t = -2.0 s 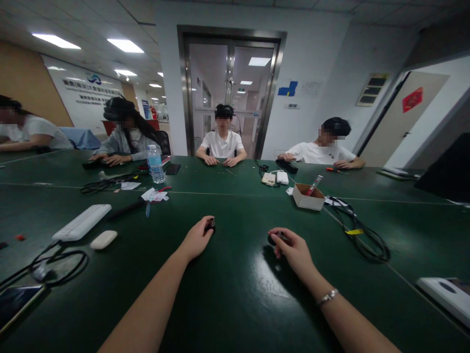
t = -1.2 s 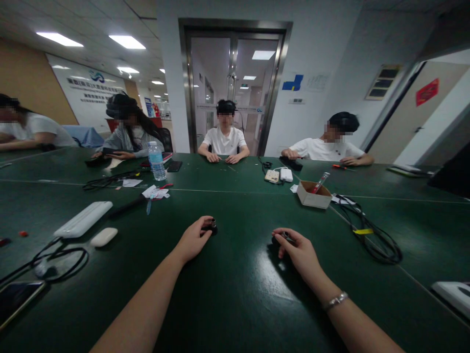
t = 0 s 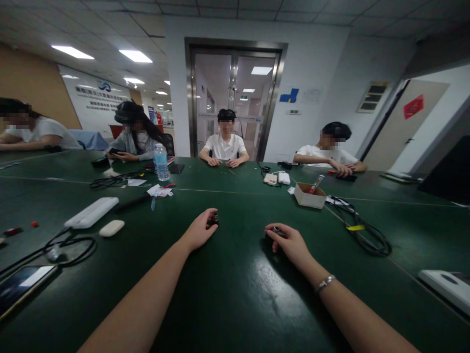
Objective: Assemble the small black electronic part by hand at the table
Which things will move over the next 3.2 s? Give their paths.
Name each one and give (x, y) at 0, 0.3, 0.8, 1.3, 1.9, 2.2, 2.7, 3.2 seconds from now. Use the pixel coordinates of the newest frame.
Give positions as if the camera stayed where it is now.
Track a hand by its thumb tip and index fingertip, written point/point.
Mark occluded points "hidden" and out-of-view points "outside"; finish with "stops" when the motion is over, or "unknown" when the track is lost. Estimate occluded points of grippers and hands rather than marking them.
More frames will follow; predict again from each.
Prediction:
small black electronic part with metal tip: (213, 220) (214, 218) (225, 220) (208, 228) (208, 226) (209, 227) (209, 227) (208, 231)
small black electronic part: (276, 231) (272, 230) (244, 221) (310, 254) (367, 271) (371, 270) (380, 276) (374, 274)
left hand: (217, 226)/(218, 210) (218, 222)/(221, 212) (227, 221)/(231, 219) (209, 229)/(213, 227) (211, 229)/(214, 229) (211, 230)/(214, 229) (211, 230)/(214, 229) (209, 234)/(213, 232)
right hand: (267, 231)/(266, 229) (263, 233)/(263, 230) (239, 221)/(249, 219) (309, 261)/(312, 253) (371, 273)/(357, 265) (368, 268)/(370, 268) (379, 271)/(382, 271) (375, 271)/(369, 267)

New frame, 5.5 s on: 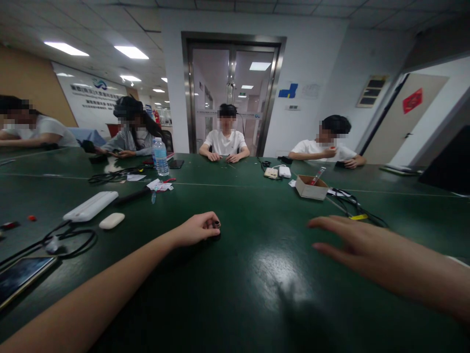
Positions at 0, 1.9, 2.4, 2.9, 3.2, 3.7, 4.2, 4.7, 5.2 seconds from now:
small black electronic part with metal tip: (217, 227) (224, 209) stops
right hand: (324, 252)/(315, 232) (223, 215)/(225, 212) (223, 215)/(224, 212) (225, 212)/(225, 213) (224, 215)/(225, 211) (225, 214)/(225, 209) (227, 214)/(224, 205) stops

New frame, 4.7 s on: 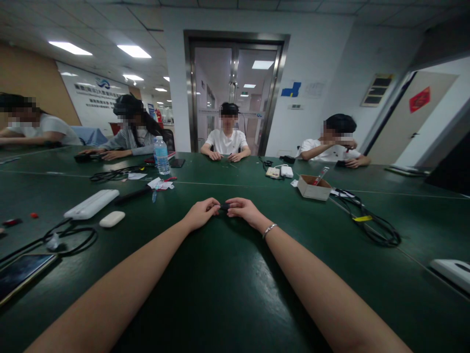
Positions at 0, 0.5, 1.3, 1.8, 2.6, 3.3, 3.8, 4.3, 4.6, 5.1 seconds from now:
left hand: (220, 207)/(221, 207) (219, 206)/(221, 208) (222, 198)/(220, 211) (219, 197)/(218, 212) (220, 197)/(218, 213) (220, 201)/(222, 200) stops

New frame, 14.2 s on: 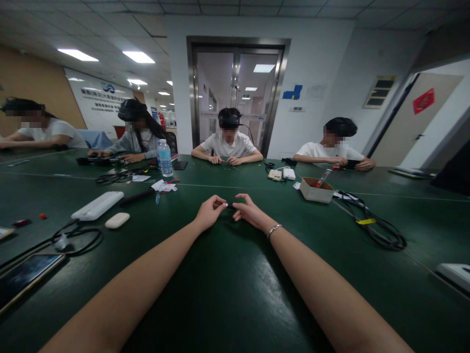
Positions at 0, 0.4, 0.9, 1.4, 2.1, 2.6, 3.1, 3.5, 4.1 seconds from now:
left hand: (226, 205)/(225, 203) (226, 205)/(225, 203) (226, 205)/(225, 203) (226, 205)/(225, 203) (225, 203)/(225, 205) (226, 205)/(227, 204) (225, 203)/(227, 205) (230, 209)/(229, 208) (224, 218)/(221, 217)
right hand: (233, 206)/(237, 198) (233, 205)/(235, 200) (232, 205)/(235, 200) (233, 209)/(234, 201) (232, 212)/(229, 206) (233, 212)/(229, 206) (232, 212)/(229, 206) (226, 217)/(228, 212) (227, 214)/(228, 215)

